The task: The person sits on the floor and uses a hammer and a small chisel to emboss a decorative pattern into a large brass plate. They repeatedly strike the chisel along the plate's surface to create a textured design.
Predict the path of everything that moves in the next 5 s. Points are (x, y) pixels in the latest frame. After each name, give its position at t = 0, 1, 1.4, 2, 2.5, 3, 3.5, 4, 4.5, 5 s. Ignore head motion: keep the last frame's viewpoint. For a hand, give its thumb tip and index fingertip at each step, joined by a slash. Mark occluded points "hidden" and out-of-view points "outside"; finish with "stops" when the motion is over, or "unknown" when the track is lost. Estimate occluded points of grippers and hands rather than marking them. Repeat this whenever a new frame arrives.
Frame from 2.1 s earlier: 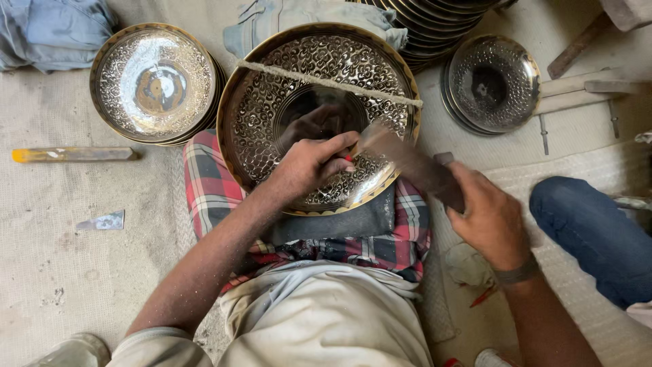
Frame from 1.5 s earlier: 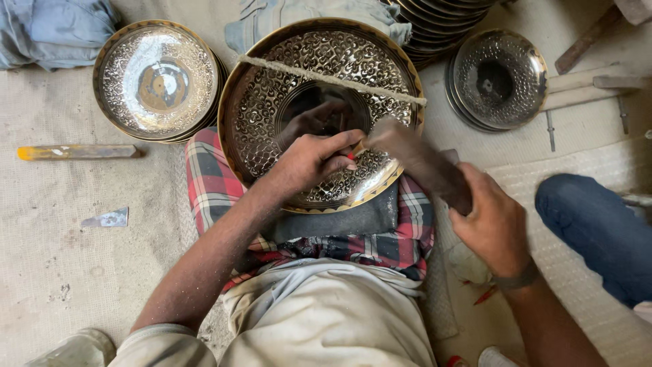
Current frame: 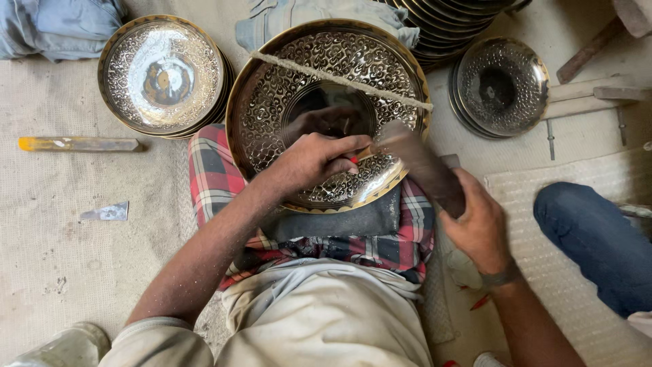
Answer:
dark wooden mallet bar: (436, 181) (460, 189) (443, 182) (448, 181) (458, 181) (433, 187) (463, 171) (444, 175) (442, 175) (480, 160)
small chisel with red band: (360, 156) (355, 160) (349, 156) (352, 157) (350, 160) (348, 156) (347, 156) (344, 158) (345, 160) (343, 153)
left hand: (357, 173)/(369, 138) (353, 175)/(370, 143) (354, 171)/(365, 137) (352, 175)/(365, 141) (349, 175)/(362, 142) (347, 172)/(361, 139) (347, 175)/(355, 139) (345, 174)/(355, 140) (342, 176)/(354, 143) (344, 169)/(351, 138)
right hand: (442, 209)/(459, 171) (451, 215)/(476, 177) (445, 213)/(462, 170) (447, 208)/(465, 164) (446, 206)/(466, 169) (445, 221)/(458, 181) (436, 202)/(460, 165) (441, 199)/(459, 156) (444, 204)/(463, 159) (449, 193)/(466, 169)

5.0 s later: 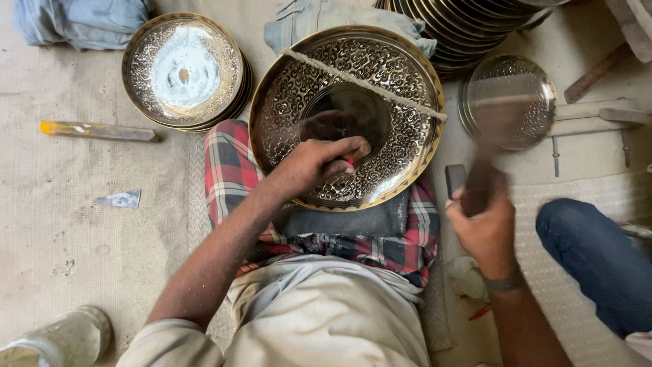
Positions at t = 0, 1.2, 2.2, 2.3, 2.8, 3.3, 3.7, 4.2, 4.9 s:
dark wooden mallet bar: (483, 173) (430, 172) (434, 160) (406, 164) (412, 143) (403, 156) (413, 151) (408, 139) (391, 147)
small chisel with red band: (354, 157) (346, 162) (319, 164) (317, 173) (323, 172) (322, 171) (323, 173) (304, 169) (306, 184)
left hand: (354, 172)/(363, 143) (347, 179)/(352, 149) (325, 175)/(319, 154) (325, 181)/(317, 160) (329, 182)/(323, 159) (330, 182)/(322, 157) (330, 184)/(323, 157) (315, 176)/(301, 157) (321, 184)/(304, 167)
right hand: (452, 202)/(469, 180) (443, 201)/(454, 160) (421, 203)/(431, 159) (416, 200)/(422, 149) (423, 181)/(421, 129) (434, 187)/(424, 138) (432, 189)/(426, 136) (423, 179)/(420, 126) (423, 158)/(384, 123)

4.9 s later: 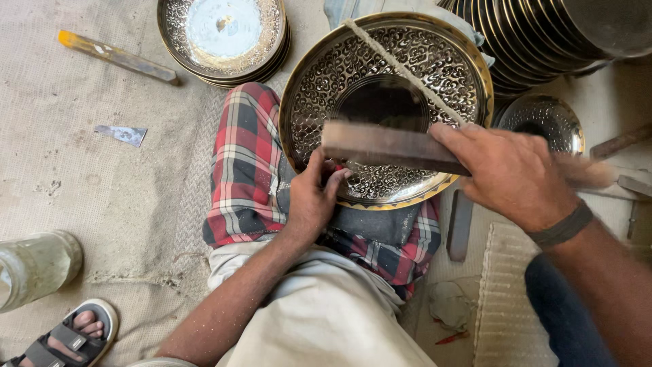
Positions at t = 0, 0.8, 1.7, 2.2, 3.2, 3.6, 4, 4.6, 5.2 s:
dark wooden mallet bar: (433, 153) (427, 146) (478, 216) (449, 260) (443, 178) (444, 180) (445, 172) (455, 156) (442, 171)
small chisel with red band: (331, 166) (336, 163) (379, 165) (391, 166) (351, 163) (350, 169) stops
left hand: (346, 171)/(335, 149) (347, 172)/(336, 148) (378, 182)/(393, 151) (397, 181)/(406, 154) (358, 175)/(353, 150) (359, 174)/(355, 149) (361, 173)/(357, 159) (359, 172)/(350, 154) (365, 178)/(356, 163)
right hand: (462, 173)/(436, 127) (447, 179)/(441, 122) (445, 237)/(467, 223) (426, 266)/(451, 254) (464, 205)/(466, 152) (470, 202)/(461, 155) (478, 206)/(471, 154) (461, 197)/(469, 142) (465, 196)/(460, 149)

